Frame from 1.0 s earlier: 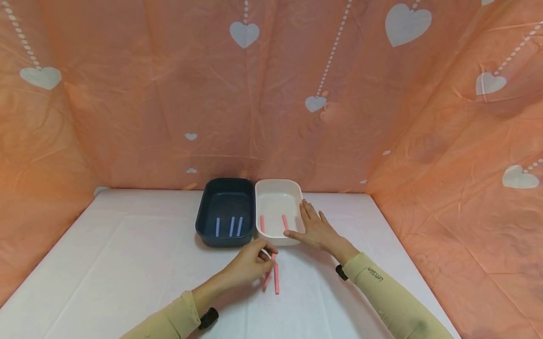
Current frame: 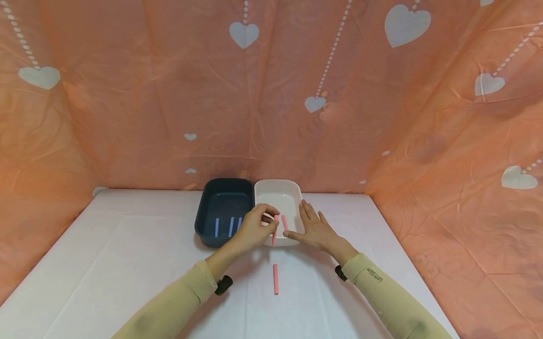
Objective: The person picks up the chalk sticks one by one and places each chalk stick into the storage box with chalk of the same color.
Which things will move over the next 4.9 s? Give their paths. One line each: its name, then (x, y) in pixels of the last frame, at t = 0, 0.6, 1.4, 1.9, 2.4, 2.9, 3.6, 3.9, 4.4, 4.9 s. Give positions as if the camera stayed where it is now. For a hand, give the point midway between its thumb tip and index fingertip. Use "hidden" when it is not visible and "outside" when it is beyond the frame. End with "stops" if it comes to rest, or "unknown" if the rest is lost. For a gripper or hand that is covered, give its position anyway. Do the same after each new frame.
left hand: (275, 219) (276, 214) (274, 212) (273, 216) (271, 219) (273, 219) (276, 218) (275, 220) (272, 228) (275, 250)

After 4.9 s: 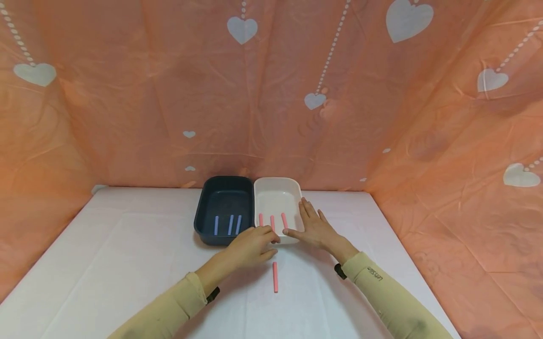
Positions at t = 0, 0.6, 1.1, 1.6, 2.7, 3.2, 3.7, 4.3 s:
pink chalk stick: (275, 277) (275, 277) (276, 276) (277, 276) (276, 267) (273, 240) (278, 215) (283, 211)
left hand: (274, 249) (274, 267) (274, 276) (277, 273) (277, 254) (273, 227) (275, 201) (280, 196)

